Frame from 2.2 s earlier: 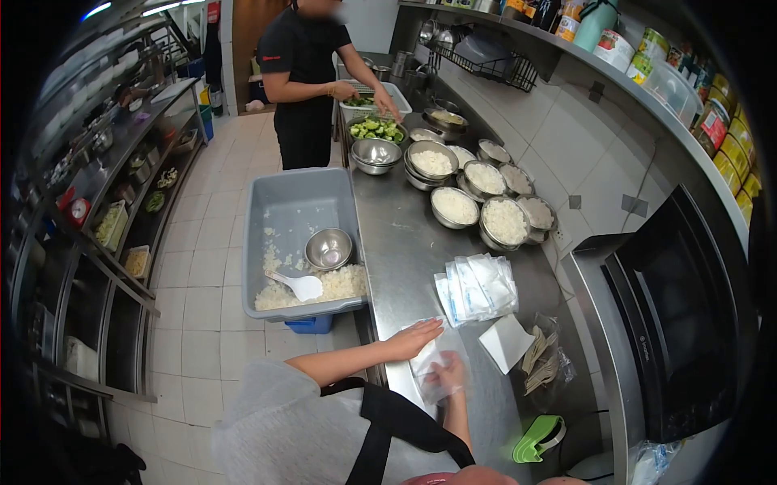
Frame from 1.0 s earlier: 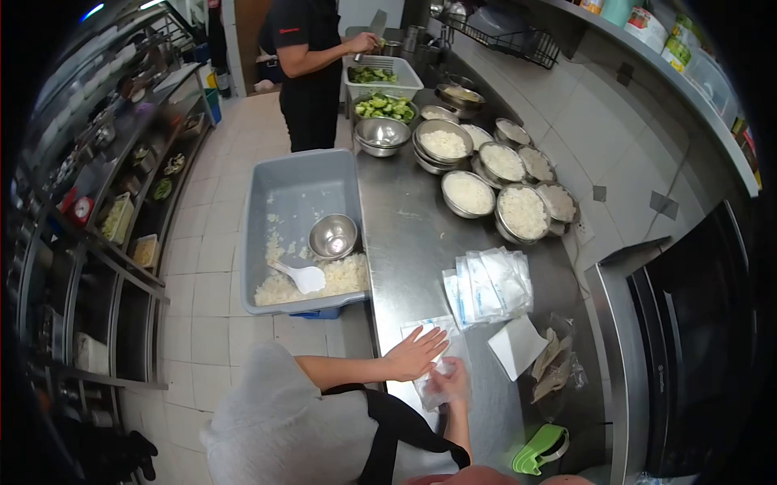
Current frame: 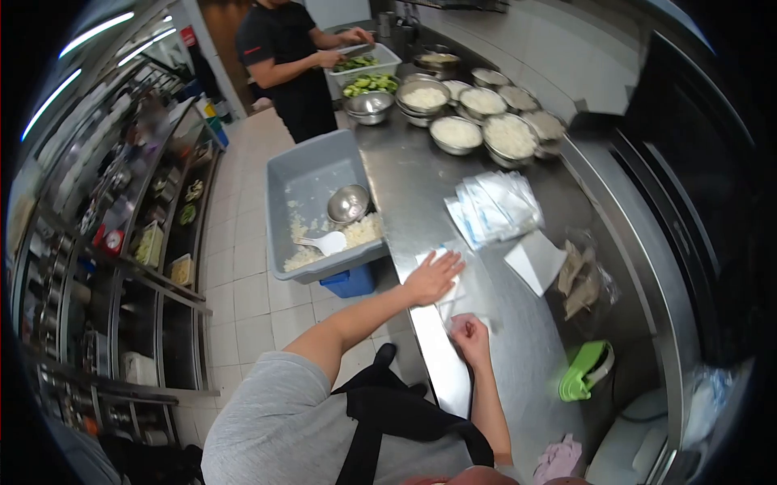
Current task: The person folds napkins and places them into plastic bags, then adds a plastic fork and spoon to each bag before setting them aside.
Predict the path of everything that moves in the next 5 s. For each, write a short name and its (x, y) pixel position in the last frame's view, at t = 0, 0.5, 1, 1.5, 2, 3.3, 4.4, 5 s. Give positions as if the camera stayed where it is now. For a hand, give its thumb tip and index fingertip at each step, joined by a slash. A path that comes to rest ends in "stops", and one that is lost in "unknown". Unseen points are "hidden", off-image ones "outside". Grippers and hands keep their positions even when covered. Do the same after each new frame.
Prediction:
clear plastic bag with blue print: (454, 296) (461, 305) (453, 302) (457, 294) (458, 297) (470, 301) (461, 300) (467, 299)
white paper napkin: (439, 276) (444, 281) (437, 272) (439, 278) (443, 276) (443, 275) (443, 275) (447, 291)
beige plastic fork and spoon: hidden hidden hidden (573, 268) (558, 315) (446, 349) (483, 347) (491, 312)
left hand: (452, 280)/(462, 259) (455, 280)/(466, 260) (453, 278)/(463, 256) (451, 278)/(460, 254) (452, 279)/(456, 251) (460, 297)/(469, 287) (477, 321)/(473, 317) (495, 287)/(497, 286)
right hand: (452, 328)/(455, 320) (530, 331)/(533, 333) (572, 261)/(579, 263) (575, 270)/(579, 273) (557, 310)/(554, 311) (450, 362)/(443, 367) (488, 364)/(481, 362) (504, 327)/(498, 329)

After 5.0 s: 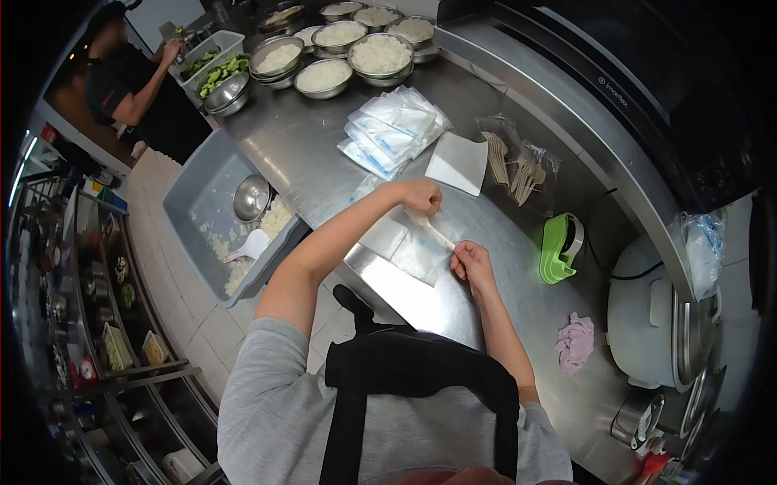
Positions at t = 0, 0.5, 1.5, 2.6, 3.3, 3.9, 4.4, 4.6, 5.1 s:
clear plastic bag with blue print: (407, 233) (423, 203) (417, 201) (401, 252) (433, 279) (436, 278) (437, 277) (435, 276) (446, 265)
white paper napkin: (382, 235) (399, 219) (389, 227) (386, 252) (421, 280) (421, 281) (422, 279) (421, 277) (425, 264)
beige plastic fork and spoon: (436, 235) (418, 238) (401, 242) hidden hidden hidden hidden hidden hidden
left hand: (428, 209)/(430, 207) (425, 172)/(425, 171) (348, 195)/(355, 191) (362, 277)/(364, 270) (392, 290)/(390, 287) (391, 285)/(388, 286) (389, 282)/(383, 285) (383, 280)/(378, 266) (424, 273)/(439, 252)
right hand: (457, 244)/(451, 249) (460, 225)/(467, 231) (481, 153)/(483, 156) (448, 262)/(451, 259) (488, 272)/(489, 273) (489, 270)/(490, 271) (488, 265)/(489, 270) (489, 263)/(491, 267) (501, 249)/(506, 247)

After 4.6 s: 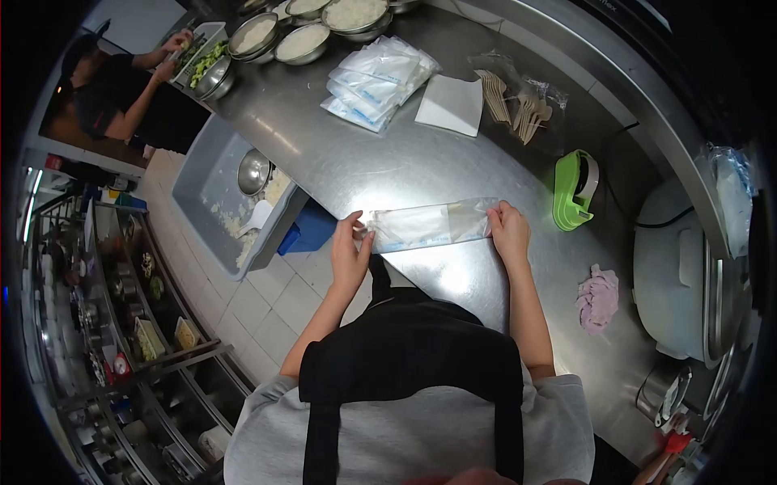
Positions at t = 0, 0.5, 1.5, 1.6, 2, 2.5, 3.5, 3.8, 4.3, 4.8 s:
clear plastic bag with blue print: (431, 226) (439, 209) (409, 188) (415, 193) (422, 217) (414, 230) (375, 228) (388, 225) (404, 218) (385, 230)
white paper napkin: (414, 227) (415, 211) (401, 194) (410, 182) (418, 208) (412, 229) (376, 233) (389, 231) (401, 226) (375, 238)
left hand: (374, 234)/(366, 219) (418, 222)/(433, 199) (394, 211)/(400, 190) (396, 228)/(402, 212) (408, 246)/(405, 247) (405, 230)/(427, 234) (371, 237)/(381, 229) (384, 231)/(395, 225) (385, 227)/(402, 224) (356, 242)/(377, 236)
right hand: (492, 208)/(496, 213) (500, 190)/(507, 188) (415, 196)/(414, 190) (427, 223)/(426, 215) (435, 241)/(436, 246) (437, 241)/(437, 246) (593, 214)/(591, 213) (582, 220)/(579, 225) (456, 239)/(455, 205) (388, 238)/(398, 215)

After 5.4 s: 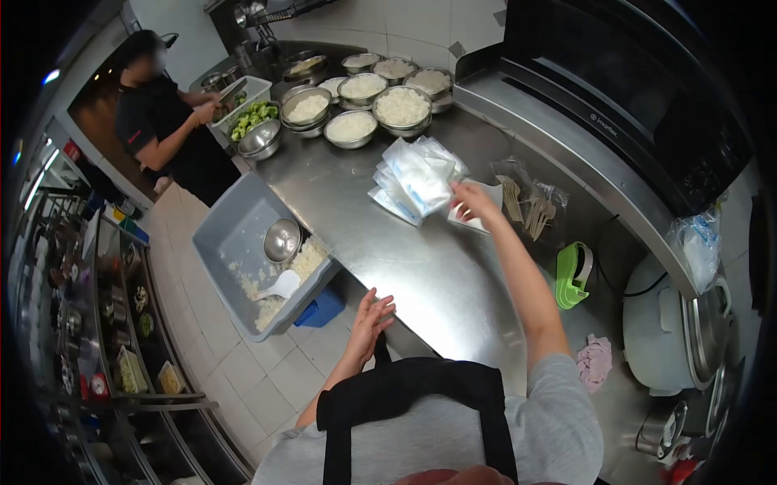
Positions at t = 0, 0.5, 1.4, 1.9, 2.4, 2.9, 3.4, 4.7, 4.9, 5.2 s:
clear plastic bag with blue print: hidden hidden hidden hidden (705, 272) (711, 396) (580, 393) (485, 345) (500, 338) (492, 341)
left hand: (379, 301)/(374, 288) (429, 311)/(427, 294) (418, 325)/(420, 308) (438, 315)/(446, 298) (644, 337)/(671, 313) (679, 299)/(697, 286) (557, 357)/(560, 350) (472, 312)/(467, 317) (483, 311)/(477, 317) (482, 310)/(476, 310)
right hand: (455, 187)/(453, 198) (579, 336)/(579, 333) (557, 262)/(562, 266) (701, 263)/(712, 259) (712, 275)/(714, 272) (670, 400)/(672, 404) (584, 350)/(586, 348) (595, 340)/(597, 341) (598, 351)/(601, 348) (503, 320)/(501, 318)

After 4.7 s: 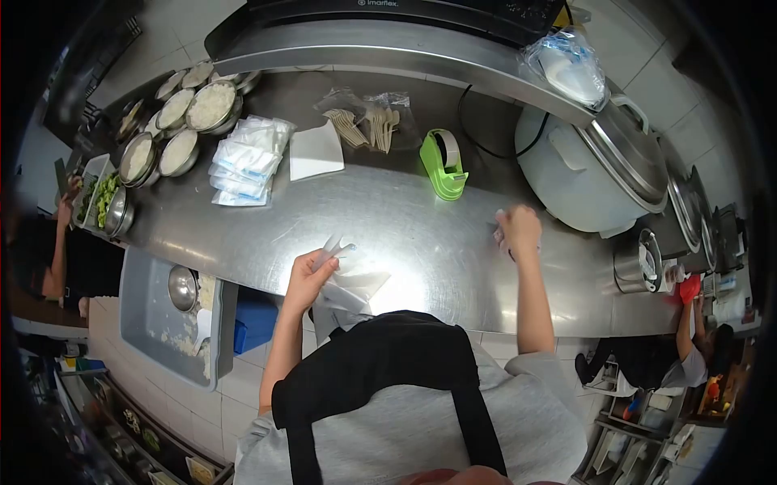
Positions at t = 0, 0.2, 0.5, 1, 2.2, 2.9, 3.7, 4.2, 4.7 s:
clear plastic bag with blue print: (350, 286) (355, 272) (347, 280) (297, 289) (305, 243) (296, 244) stops
white paper napkin: (316, 152) (316, 152) (316, 152) (316, 152) (310, 153) (304, 152) (325, 294) (325, 288) (316, 264)
left hand: (337, 257)/(338, 264) (345, 251)/(345, 259) (342, 250)/(339, 252) (288, 275)/(266, 257) (329, 293)/(334, 267) (303, 254)/(304, 235) (295, 297)/(314, 283) (290, 291)/(312, 279) (295, 280)/(301, 273)
right hand: (501, 214)/(505, 214) (512, 223)/(515, 219) (368, 248)/(368, 247) (325, 251)/(341, 244) (322, 172)/(323, 166) (308, 164)/(308, 159) (323, 278)/(327, 272) (328, 271)/(329, 262) (338, 259)/(333, 247)

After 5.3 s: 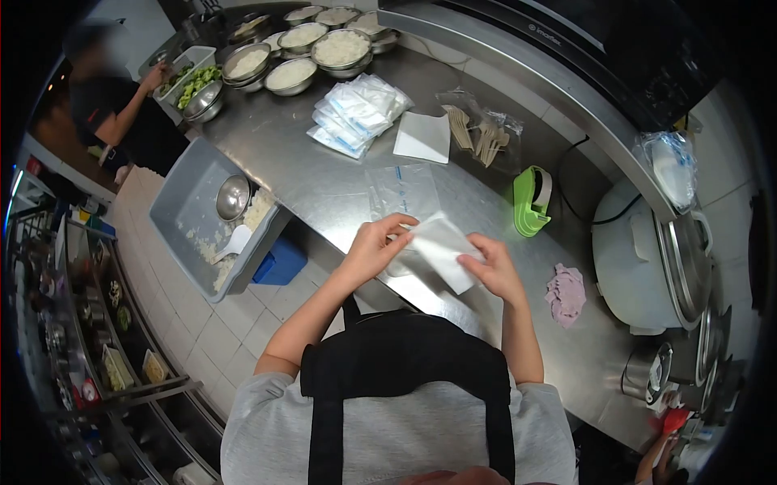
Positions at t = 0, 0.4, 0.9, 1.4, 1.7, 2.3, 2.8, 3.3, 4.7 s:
clear plastic bag with blue print: (403, 204) (407, 218) (426, 236) (416, 213) (420, 211) (413, 227) (409, 221) (391, 227) (391, 219)
white paper napkin: (446, 251) (477, 265) (433, 231) (427, 218) (435, 219) (419, 220) (402, 209) (384, 218) (364, 207)
left hand: (411, 238)/(413, 230) (407, 245)/(422, 235) (442, 268)/(474, 248) (418, 264)/(452, 236) (428, 273)/(456, 249) (414, 277)/(447, 249) (419, 280)/(453, 263) (402, 275)/(429, 246) (384, 221)/(369, 187)
right hand: (461, 267)/(456, 244) (482, 283)/(497, 246) (450, 252)/(445, 237) (439, 246)/(434, 230) (440, 237)/(441, 221) (428, 228)/(421, 213) (404, 213)/(411, 189) (387, 211)/(394, 196) (482, 171)/(482, 173)

